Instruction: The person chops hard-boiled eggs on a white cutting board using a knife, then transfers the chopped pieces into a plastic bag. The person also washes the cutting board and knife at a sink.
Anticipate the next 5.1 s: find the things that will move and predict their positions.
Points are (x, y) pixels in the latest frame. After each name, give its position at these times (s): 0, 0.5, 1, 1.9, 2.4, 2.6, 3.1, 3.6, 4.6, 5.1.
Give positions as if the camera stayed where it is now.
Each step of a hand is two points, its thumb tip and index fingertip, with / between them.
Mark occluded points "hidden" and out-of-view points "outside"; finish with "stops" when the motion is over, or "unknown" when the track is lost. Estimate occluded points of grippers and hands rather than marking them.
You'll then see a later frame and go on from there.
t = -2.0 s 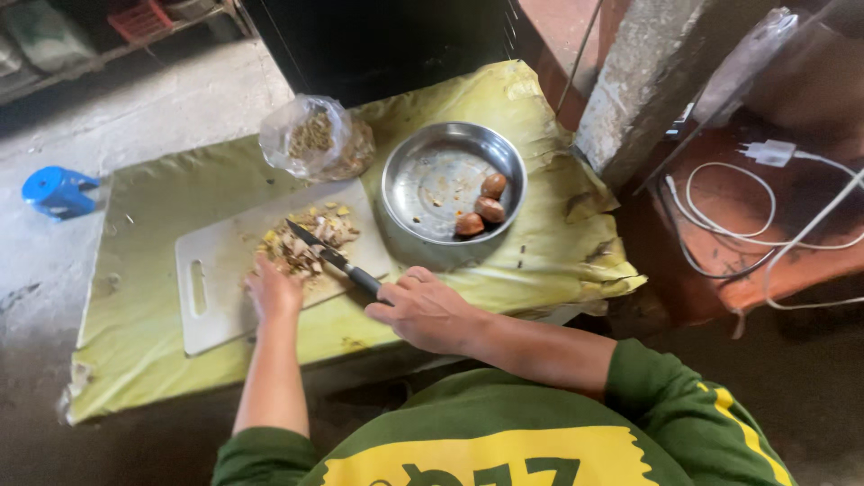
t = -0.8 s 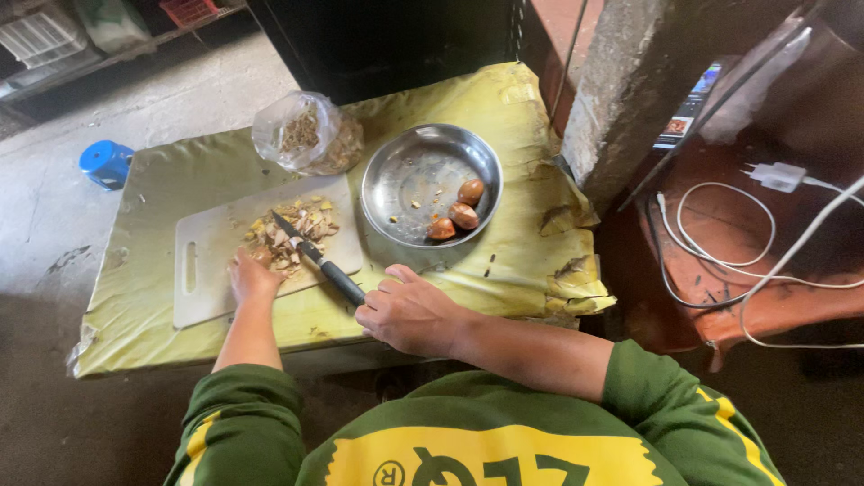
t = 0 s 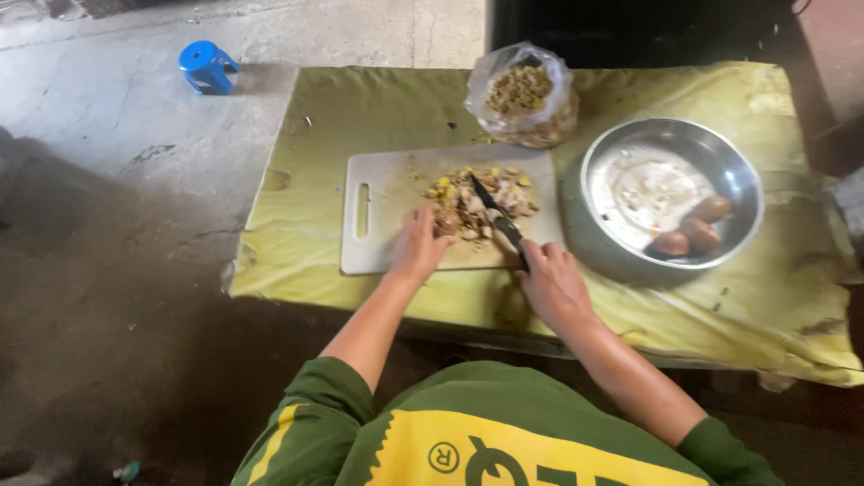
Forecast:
black-handled knife: (504, 225) (490, 268) (481, 268) (478, 268) (476, 267) (475, 263) (474, 260) (473, 264) (472, 272) (471, 271)
brown boiled egg, partly cut: (447, 221) (435, 231) (437, 229) (436, 229) (436, 231) (436, 233) (434, 230) (433, 232) (430, 236) (430, 238)
left hand: (451, 240)/(433, 205) (434, 241)/(438, 227) (432, 237)/(436, 222) (432, 233)/(436, 219) (433, 233)/(434, 218) (432, 233)/(433, 218) (431, 232)/(432, 216) (430, 234)/(430, 217) stops
right hand: (521, 275)/(523, 244) (491, 297)/(482, 257) (477, 297)/(471, 259) (477, 300)/(470, 261) (473, 297)/(466, 258) (473, 289)/(466, 251) (473, 292)/(466, 254) (473, 295)/(466, 258) (472, 304)/(466, 265) (469, 302)/(462, 262)

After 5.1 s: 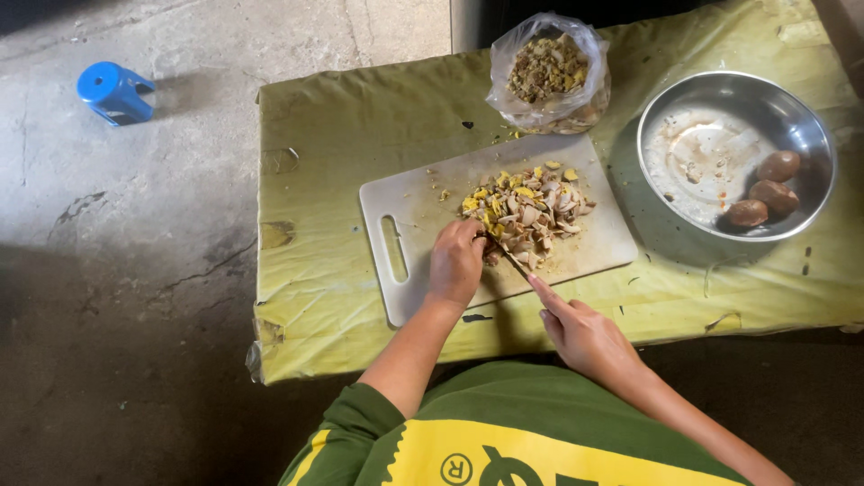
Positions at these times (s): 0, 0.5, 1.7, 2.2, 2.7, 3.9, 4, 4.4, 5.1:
black-handled knife: (525, 274) (523, 278) (523, 288) (519, 287) (519, 288) (584, 246) (590, 243) (646, 255) (656, 246)
left hand: (480, 243)/(478, 226) (479, 244)/(477, 227) (485, 266)/(478, 243) (478, 253)/(476, 238) (472, 250)/(468, 235) (552, 250)/(557, 237) (546, 236)/(550, 234) (519, 225)/(516, 209) (564, 226)/(530, 178)
right hand: (545, 318)/(532, 275) (542, 319)/(529, 276) (534, 315)/(526, 274) (535, 320)/(523, 279) (539, 324)/(524, 281) (603, 265)/(602, 250) (615, 265)/(613, 251) (680, 275)/(669, 247) (675, 279)/(672, 246)

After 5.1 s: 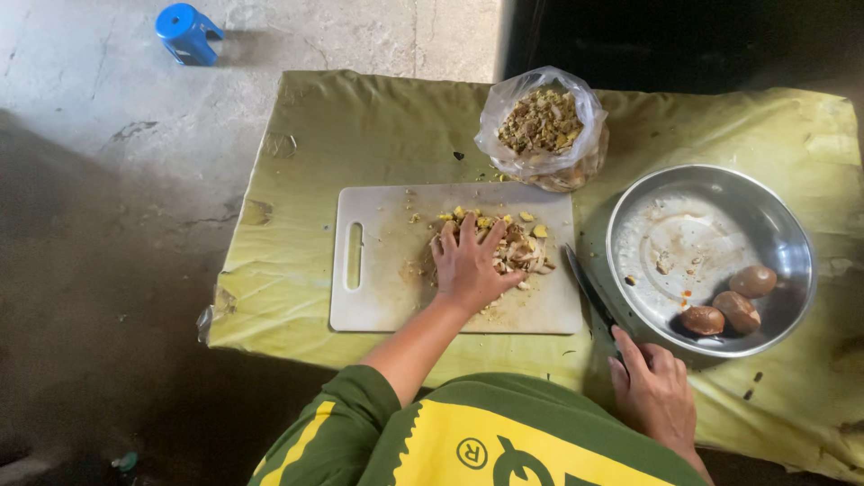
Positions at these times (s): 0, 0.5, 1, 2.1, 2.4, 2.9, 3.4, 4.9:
black-handled knife: (607, 324) (599, 319) (607, 334) (607, 334) (607, 334) (607, 334) (603, 331) (519, 294)
clear plastic bag of chopped egg: (543, 130) (543, 130) (544, 132) (555, 138) (560, 138) (550, 129) stops
pile of chopped egg: (494, 250) (491, 253) (497, 253) (495, 257) (495, 257) (495, 257) (495, 257) (478, 271)
left hand: (521, 279)/(501, 223) (510, 279)/(502, 246) (488, 241)/(481, 214) (584, 151)/(590, 112) (569, 172)/(580, 119) (583, 112)/(589, 108) (566, 111)/(585, 108) (493, 278)/(489, 226)
right hand: (613, 363)/(619, 330) (605, 360)/(600, 324) (583, 133)/(603, 94) (621, 137)/(621, 118) (622, 149)/(621, 122) (638, 167)/(624, 148) (610, 390)/(615, 334) (529, 330)/(532, 300)

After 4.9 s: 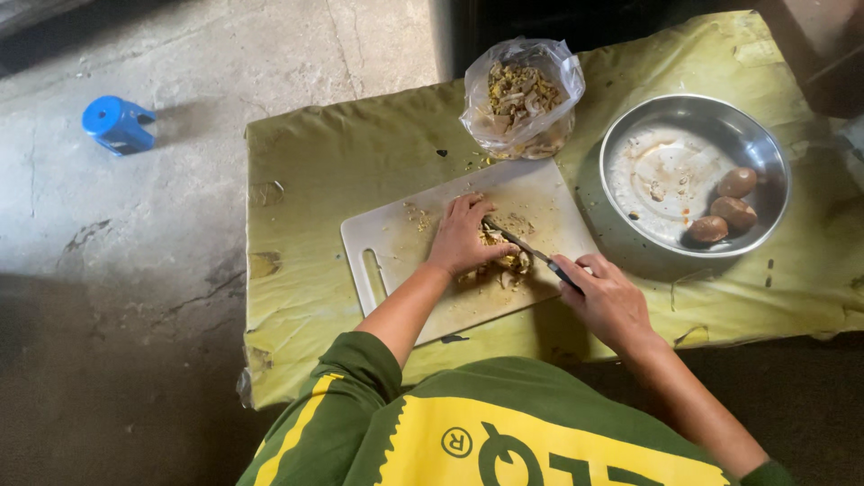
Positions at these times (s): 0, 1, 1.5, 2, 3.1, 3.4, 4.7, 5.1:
black-handled knife: (543, 258) (610, 266) (606, 270) (608, 271) (598, 276) (594, 277) (512, 298) (505, 299)
pile of chopped egg: (495, 251) (490, 242) (482, 242) (482, 222) (490, 241) (490, 241) (477, 255) (474, 251)
left hand: (512, 252)/(491, 207) (537, 248)/(528, 222) (523, 233)/(517, 218) (493, 189)/(484, 184) (531, 114)/(525, 86) (519, 82)/(519, 81) (491, 278)/(460, 226) (480, 270)/(456, 225)
right hand: (564, 287)/(557, 259) (625, 302)/(627, 268) (622, 305)/(622, 270) (622, 306)/(623, 271) (619, 310)/(618, 273) (615, 313)/(612, 277) (526, 325)/(522, 294) (520, 323)/(517, 296)

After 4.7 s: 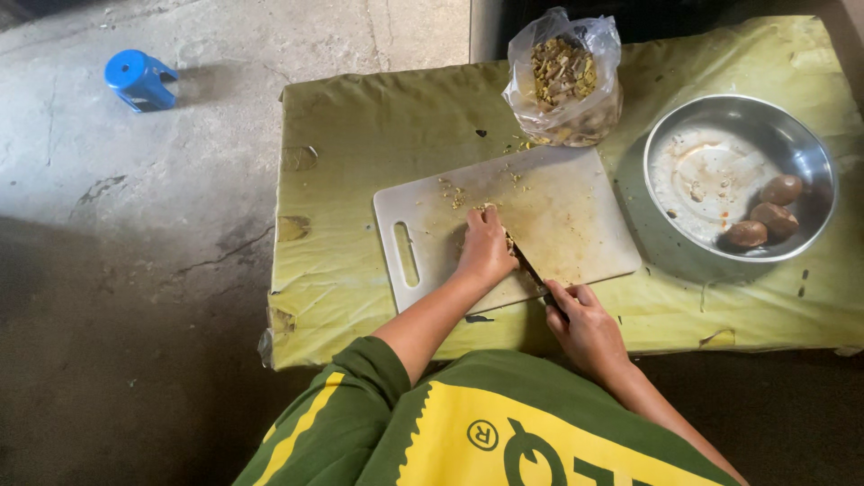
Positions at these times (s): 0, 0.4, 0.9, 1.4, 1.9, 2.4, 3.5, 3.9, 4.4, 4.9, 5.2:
black-handled knife: (539, 283) (532, 283) (601, 137) (624, 110) (608, 135) (625, 165) (663, 278) (654, 280) (641, 278) stops
pile of chopped egg: (502, 239) (500, 235) (568, 67) (579, 85) hidden hidden hidden hidden hidden hidden hidden
brown boiled egg: (782, 190) (782, 190) (782, 190) (782, 190) (782, 190) (782, 190) (780, 186) (698, 166) (609, 179) (530, 207) (489, 222)
left hand: (518, 262)/(492, 207) (507, 253)/(487, 206) (573, 90)/(561, 34) (559, 76)/(566, 51) (583, 100)/(588, 85) (541, 83)/(559, 69) (772, 208)/(773, 197) (693, 151)/(713, 160) (601, 163)/(621, 161) (510, 229)/(493, 195) (701, 208)/(716, 187)
right hand: (551, 310)/(550, 280) (546, 308)/(545, 281) (610, 171)/(615, 136) (635, 128)/(630, 114) (618, 147)/(608, 132) (643, 191)/(631, 171) (677, 306)/(670, 284) stops

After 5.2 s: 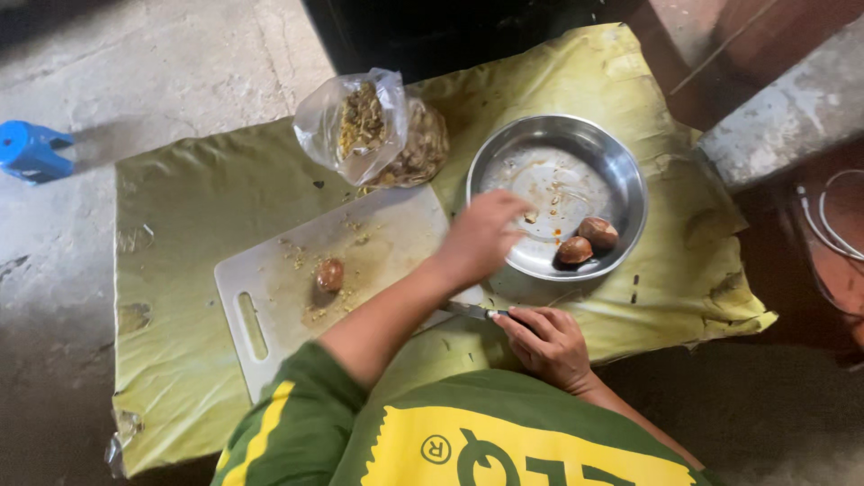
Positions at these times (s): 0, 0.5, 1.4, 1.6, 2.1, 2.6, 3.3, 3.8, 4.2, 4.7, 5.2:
black-handled knife: (483, 313) (491, 314) (483, 313) (485, 314) (491, 314) (486, 315) (488, 309) (465, 309) (461, 307) (425, 296) (423, 296)
brown boiled egg: (598, 234) (588, 235) (368, 235) (364, 243) (355, 261) stops
brown boiled egg: (575, 250) (575, 250) (575, 250) (575, 250) (545, 232) (515, 214) (393, 282) (388, 280) (391, 278) stops
left hand: (516, 237)/(525, 215) (582, 246)/(594, 224) (384, 245)/(376, 221) (358, 260)/(348, 239) (568, 253)/(575, 246) (514, 224)/(526, 200) (399, 293)/(392, 270) (400, 285)/(391, 269) (402, 286)/(390, 270) (401, 286)/(386, 273) (399, 289)/(411, 275)
right hand: (515, 333)/(500, 316) (516, 336)/(503, 315) (516, 331)/(504, 314) (517, 329)/(504, 313) (519, 331)/(505, 313) (517, 332)/(504, 313) (511, 340)/(494, 298) (490, 344)/(468, 304) (489, 342)/(466, 301) (445, 327)/(428, 283) (442, 327)/(423, 282)

